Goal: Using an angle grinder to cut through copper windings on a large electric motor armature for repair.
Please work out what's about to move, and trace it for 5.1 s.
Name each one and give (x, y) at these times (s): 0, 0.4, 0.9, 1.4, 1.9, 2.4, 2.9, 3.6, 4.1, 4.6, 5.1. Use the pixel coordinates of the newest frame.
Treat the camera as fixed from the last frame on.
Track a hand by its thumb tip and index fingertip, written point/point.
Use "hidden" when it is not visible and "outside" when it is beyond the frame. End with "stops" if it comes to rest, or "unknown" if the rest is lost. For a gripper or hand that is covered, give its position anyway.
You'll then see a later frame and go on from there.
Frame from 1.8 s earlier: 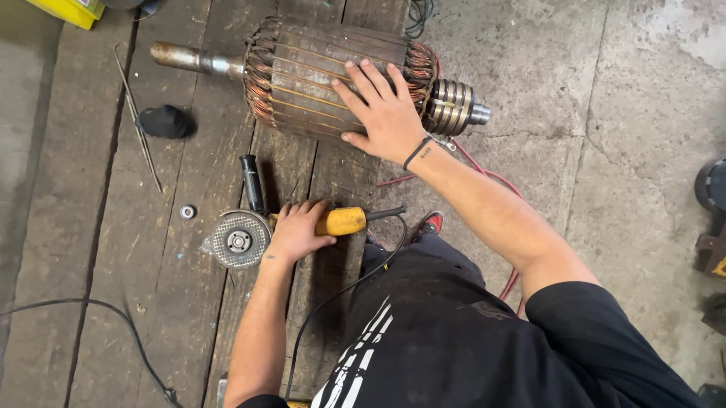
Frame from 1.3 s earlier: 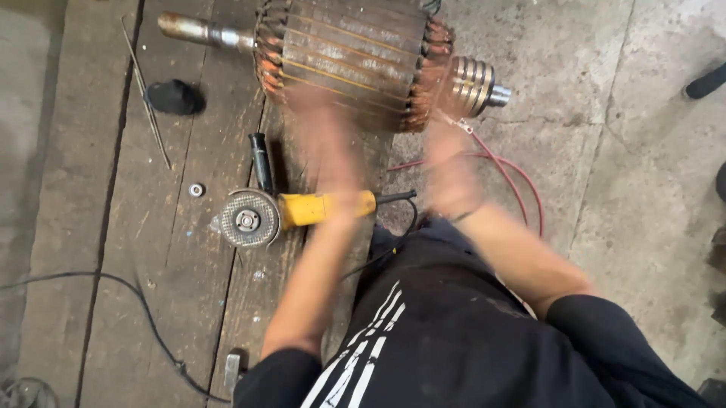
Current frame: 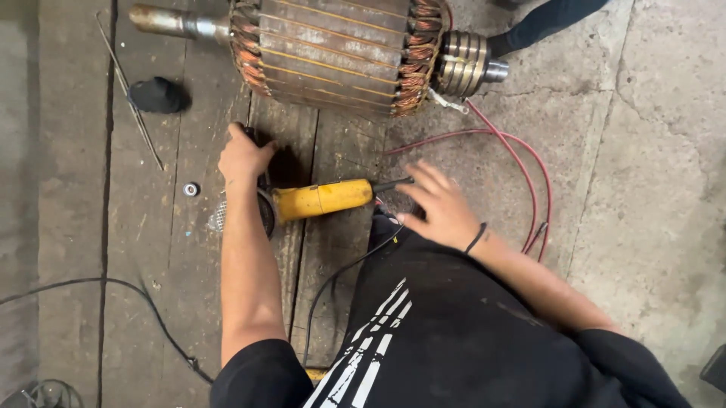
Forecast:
yellow angle grinder: (299, 203) (304, 218) (371, 205) (466, 215) (447, 278) (407, 275) (484, 228) (447, 241) (393, 218) (402, 205) (406, 186)
worn cutting disc: (261, 213) (268, 247) (300, 190) (422, 189) (379, 285) (343, 225) (460, 203) (445, 191) (390, 167) (396, 152) (396, 142)
left hand: (274, 146)/(240, 133) (256, 166)/(249, 180) (447, 306)/(412, 288) (462, 273)/(415, 247) (434, 266)/(408, 255) (432, 287)/(393, 266) (470, 276)/(453, 255) (445, 248)/(435, 226) (411, 242)/(397, 228) (419, 229)/(401, 206) (422, 220)/(405, 203)
right hand: (396, 218)/(396, 187) (404, 226)/(400, 204) (371, 241)/(361, 198) (453, 250)/(437, 216) (567, 293)/(537, 279) outside (579, 329)/(560, 289) (482, 310)/(491, 290) (394, 266)/(410, 251) (410, 240)/(425, 228) (414, 218)/(423, 214)

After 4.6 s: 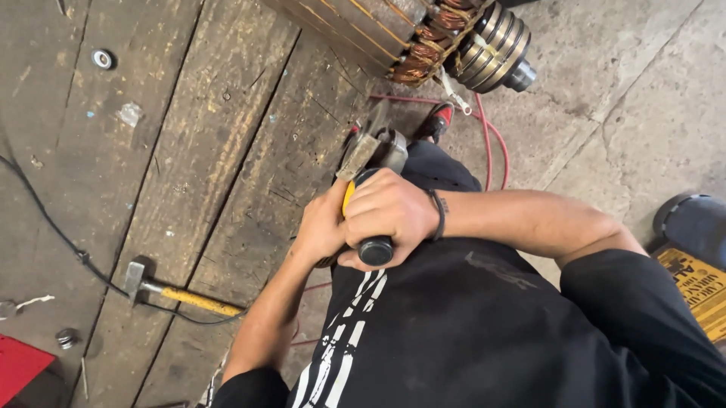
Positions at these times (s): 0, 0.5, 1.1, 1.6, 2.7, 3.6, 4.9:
yellow angle grinder: (352, 195) (364, 175) (366, 162) (365, 158) (355, 168) (351, 174) (196, 180)
worn cutting disc: (366, 134) (372, 120) (374, 112) (373, 108) (363, 102) (356, 106) (188, 126)
left hand: (363, 216)/(354, 181) (369, 208)/(360, 180) (369, 203)/(358, 179) (367, 198)/(356, 176) (371, 193)/(359, 164) (372, 195)/(361, 165) (227, 177)/(169, 157)
right hand: (340, 258)/(362, 246) (353, 235)/(367, 229) (349, 221)/(367, 215) (346, 215)/(366, 210) (343, 213)/(356, 210) (335, 211)/(361, 205) (332, 179)/(327, 162)

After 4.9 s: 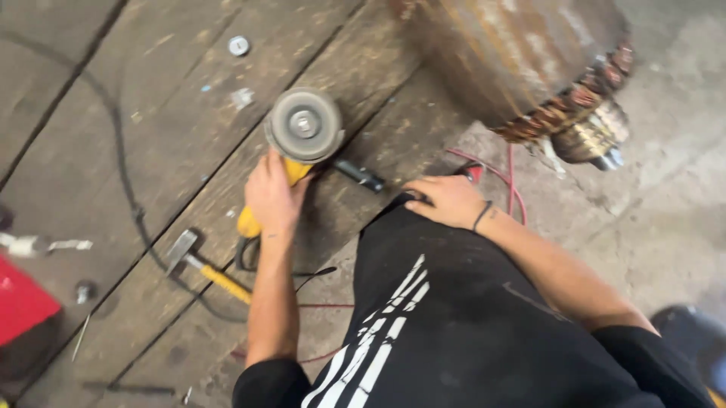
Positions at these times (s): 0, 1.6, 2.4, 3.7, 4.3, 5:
yellow-handled hammer: (210, 272) (210, 272) (210, 272) (200, 257) (243, 297) (478, 297)
steel chisel: (130, 389) (130, 389) (130, 389) (127, 400) outside (336, 319)
left hand: (309, 178)/(272, 146) (39, 66)/(53, 64) (375, 304)/(374, 296) (128, 401)/(124, 393) outside (395, 346)/(369, 327)
right hand: (408, 206)/(405, 190) (414, 194)/(419, 188) (446, 253)/(438, 239) (216, 265)/(228, 249) (257, 302)/(256, 281) (468, 304)/(469, 311)

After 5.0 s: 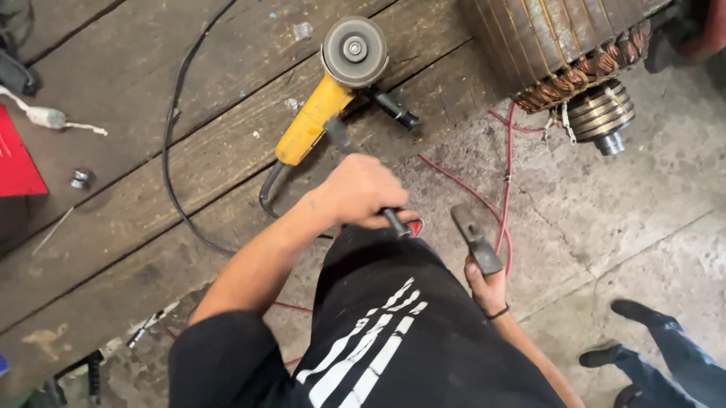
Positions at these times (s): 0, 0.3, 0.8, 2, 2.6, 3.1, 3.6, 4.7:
yellow-handled hammer: (481, 252) (485, 219) (464, 216) (476, 225) (523, 209) (486, 212) (463, 196) (467, 188)
steel chisel: (365, 178) (372, 46) outside outside outside outside outside outside
left hand: (416, 214)/(390, 205) (425, 153)/(401, 146) (417, 146)/(399, 135) (442, 71)/(419, 80) (440, 59)/(409, 74) (401, 36)/(386, 54) (409, 74)/(395, 87) (423, 74)/(412, 80)
right hand: (469, 261)/(468, 272) (473, 234)/(463, 240) (450, 234)/(454, 231) (473, 229)/(456, 234) (493, 275)/(495, 229) (485, 229)/(462, 242) (469, 208)/(449, 225) (467, 202)/(448, 221)

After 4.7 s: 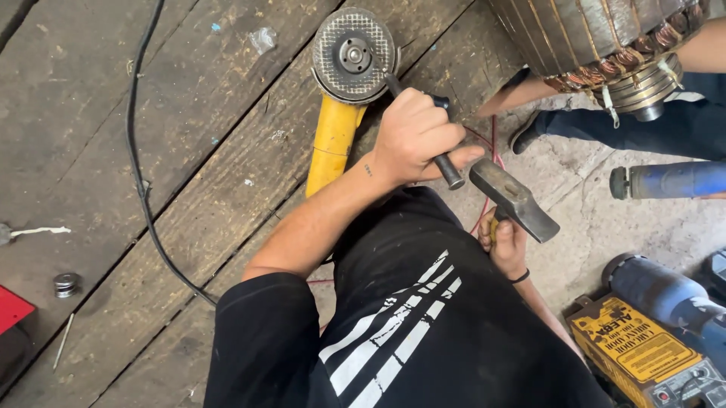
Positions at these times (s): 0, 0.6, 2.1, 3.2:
yellow-handled hammer: (506, 210) (506, 209) (419, 150) (490, 170)
steel chisel: (422, 130) (414, 128) (221, 64) hidden
left hand: (480, 152)/(455, 144) (473, 154)/(449, 146) (232, 67)/(224, 52) (314, 21)/(311, 15)
right hand: (507, 221)/(482, 233) (508, 219)/(483, 231) (417, 158)/(428, 145) (323, 87)/(316, 97)

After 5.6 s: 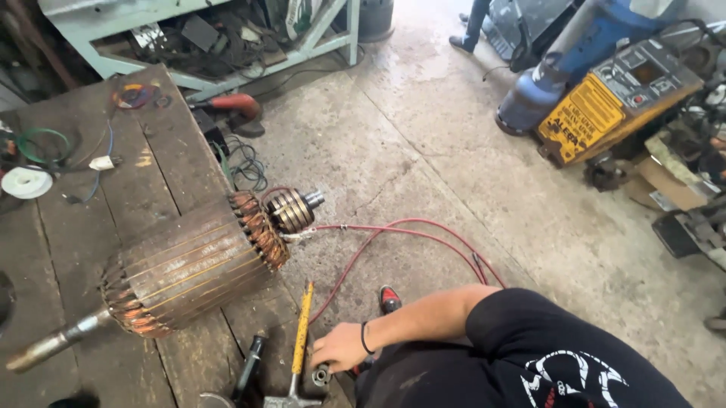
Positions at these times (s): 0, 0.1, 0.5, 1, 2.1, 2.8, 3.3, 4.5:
round metal flange nut: (321, 375) (323, 375) (324, 372) (320, 374) (343, 399) (335, 405) hidden hidden
right hand: (329, 372)/(312, 367) (333, 370)/(314, 366) (340, 373)/(314, 362) (339, 376)/(314, 364) (355, 404)/(329, 395) (341, 378)/(329, 378) (358, 242)/(353, 238) (257, 97)/(254, 99)

